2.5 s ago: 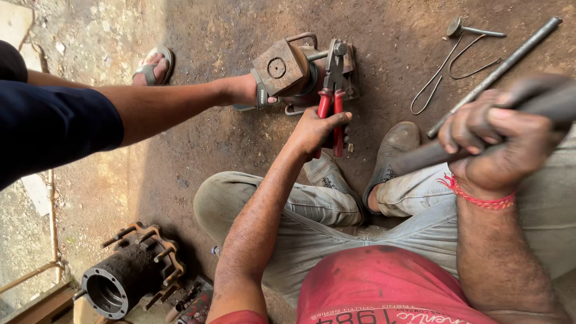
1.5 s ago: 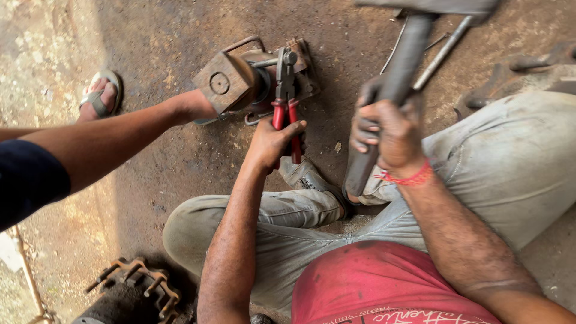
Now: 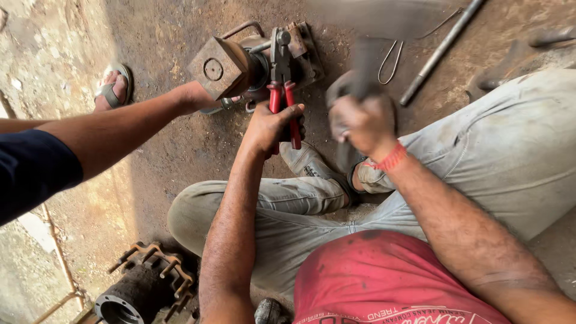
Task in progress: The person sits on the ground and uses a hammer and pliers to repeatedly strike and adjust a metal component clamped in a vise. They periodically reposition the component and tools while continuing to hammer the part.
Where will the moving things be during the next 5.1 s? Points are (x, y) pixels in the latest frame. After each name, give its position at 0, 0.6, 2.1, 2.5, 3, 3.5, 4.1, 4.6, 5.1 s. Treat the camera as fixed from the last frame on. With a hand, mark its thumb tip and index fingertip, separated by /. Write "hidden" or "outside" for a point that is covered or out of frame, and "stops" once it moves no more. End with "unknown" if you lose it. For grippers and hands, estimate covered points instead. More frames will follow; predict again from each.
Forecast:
heavy metal hammer: (367, 59) (500, 31) (330, 61) (377, 48) (368, 50) (344, 61) (336, 68) (516, 57) (458, 31)
red-handled pliers: (282, 86) (279, 89) (274, 83) (284, 99) (281, 89) (285, 85) (288, 85) (283, 90) (282, 90)
pointed steel punch: (267, 45) (263, 48) (257, 42) (267, 58) (265, 47) (269, 45) (269, 46) stops
right hand: (337, 99)/(335, 102) (430, 70)/(429, 63) (325, 100)/(331, 105) (351, 99)/(353, 99) (348, 103)/(347, 101) (333, 113)/(333, 113) (333, 114)/(340, 114) (435, 101)/(433, 92) (406, 78)/(403, 69)

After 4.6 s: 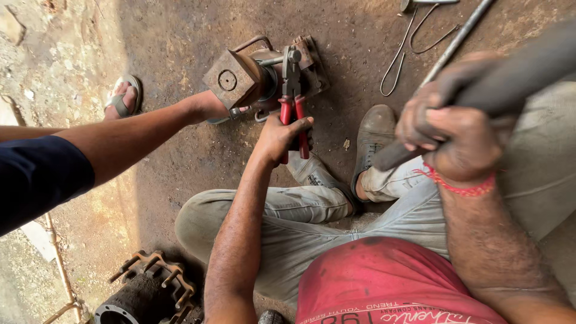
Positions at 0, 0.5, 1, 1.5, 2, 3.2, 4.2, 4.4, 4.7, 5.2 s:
heavy metal hammer: (527, 76) (468, 49) (443, 52) (435, 52) (420, 53) (379, 53) (384, 44) (384, 44) (388, 41) (391, 40)
right hand: (446, 116)/(443, 107) (416, 93)/(414, 84) (399, 105)/(396, 101) (393, 107)/(391, 105) (384, 110)/(382, 107) (368, 100)/(375, 89) (362, 109)/(360, 100) (361, 109)/(359, 100) (362, 108)/(362, 97) (365, 107)/(365, 97)

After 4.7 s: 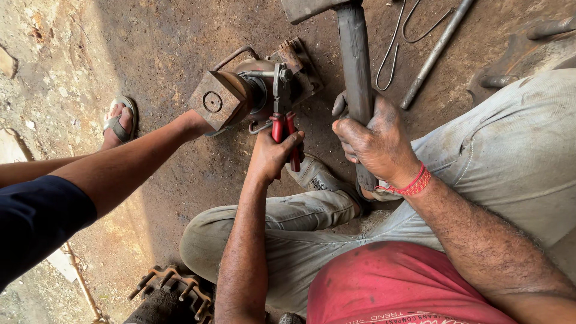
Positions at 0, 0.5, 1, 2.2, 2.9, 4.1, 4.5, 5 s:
heavy metal hammer: (355, 56) (357, 54) (328, 71) (399, 43) (359, 54) (373, 53) (503, 111) (502, 66)
red-handled pliers: (282, 114) (280, 114) (279, 104) (288, 109) (285, 110) (284, 109) (285, 105) (287, 103)
left hand: (301, 134)/(298, 140) (302, 133)/(300, 136) (303, 120)/(300, 126) (310, 129)/(307, 137) (309, 127)/(307, 132) (305, 128)/(303, 120) (307, 126)/(305, 133) (308, 124)/(305, 131)
right hand: (337, 125)/(337, 113) (340, 124)/(339, 113) (325, 137)/(324, 130) (369, 113)/(367, 113) (348, 130)/(348, 128) (358, 127)/(360, 125) (461, 82)/(457, 111) (485, 67)/(473, 80)

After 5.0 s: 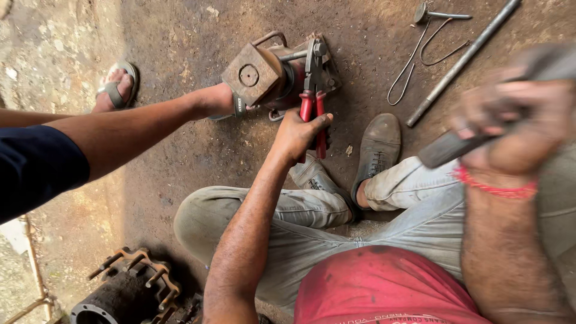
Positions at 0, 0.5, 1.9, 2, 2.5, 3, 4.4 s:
heavy metal hammer: (536, 90) (440, 75) (425, 93) (432, 107) (377, 132) (322, 131) (341, 180)
red-handled pliers: (312, 93) (314, 97) (316, 96) (319, 97) (366, 127) (364, 128) (357, 117)
pointed steel punch: (300, 55) (303, 57) (308, 58) (310, 59) (366, 75) (359, 78) (345, 81)
left hand: (329, 117)/(322, 124) (328, 120)/(321, 128) (329, 123)/(321, 128) (334, 122)/(323, 126) (363, 162)/(360, 160) (356, 164)/(353, 160) (363, 145)/(351, 148)
right hand: (520, 89)/(509, 97) (399, 128)/(398, 126) (402, 121)/(401, 121) (414, 117)/(412, 117) (414, 98)/(420, 104) (376, 123)/(364, 128) (345, 138)/(333, 140)

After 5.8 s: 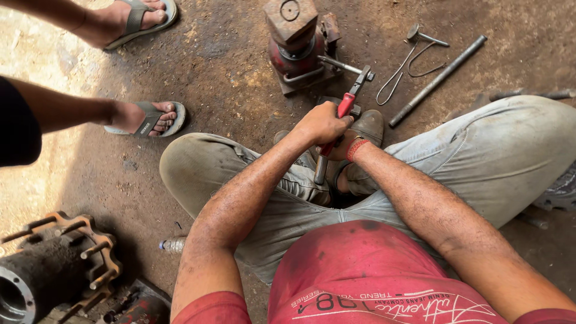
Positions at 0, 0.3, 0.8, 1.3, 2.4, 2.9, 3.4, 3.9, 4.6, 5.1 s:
red-handled pliers: (349, 99) (353, 98) (337, 105) (350, 109) (354, 117) (347, 129) (345, 129) (347, 129) (344, 128) (360, 103)
pointed steel punch: (345, 67) (349, 64) (334, 67) (358, 64) (334, 69) (330, 65) (325, 63) (326, 65) (330, 75) (371, 57)
left hand: (350, 120)/(337, 125) (355, 119)/(339, 121) (347, 122)/(332, 114) (341, 119)/(333, 112) (336, 70)/(327, 56) (337, 75)/(323, 74) (336, 70)/(315, 75) (323, 67)/(331, 54) (331, 66)/(312, 73) (326, 113)/(315, 102)
right hand: (320, 149)/(319, 146) (333, 130)/(331, 127) (335, 89)/(332, 96) (360, 86)/(353, 90) (356, 107)/(341, 113) (343, 116)/(319, 128) (340, 119)/(316, 129) (339, 121)/(318, 129) (332, 131)/(314, 129) (352, 86)/(352, 87)

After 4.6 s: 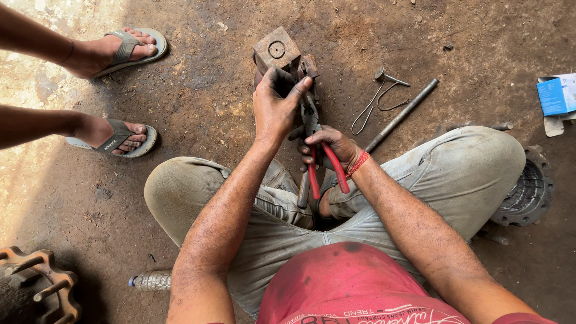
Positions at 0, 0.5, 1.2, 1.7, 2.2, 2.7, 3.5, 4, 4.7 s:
red-handled pliers: (317, 140) (331, 122) (375, 117) (358, 96) stops
pointed steel punch: (306, 90) (339, 82) (375, 88) (353, 73) stops
rusty red bottle jack with square top: (280, 66) (280, 66) (280, 66) (280, 66) (288, 66) (251, 69) (236, 60) (240, 67) (252, 49)
left hand: (308, 80)/(291, 87) (302, 124)/(291, 116) (251, 108)/(234, 109) (245, 25)/(245, 33) (302, 38)/(288, 48) (204, 61)/(216, 70) (212, 86)/(221, 88) (229, 98)/(240, 97) (341, 143)/(343, 146)
right hand: (309, 138)/(292, 138) (322, 106)/(322, 107) (373, 100)/(369, 101) (292, 108)/(281, 114) (300, 105)/(283, 110) (250, 46)/(258, 59) (258, 33)/(258, 31) (247, 35)/(243, 32) (339, 14)/(336, 12)

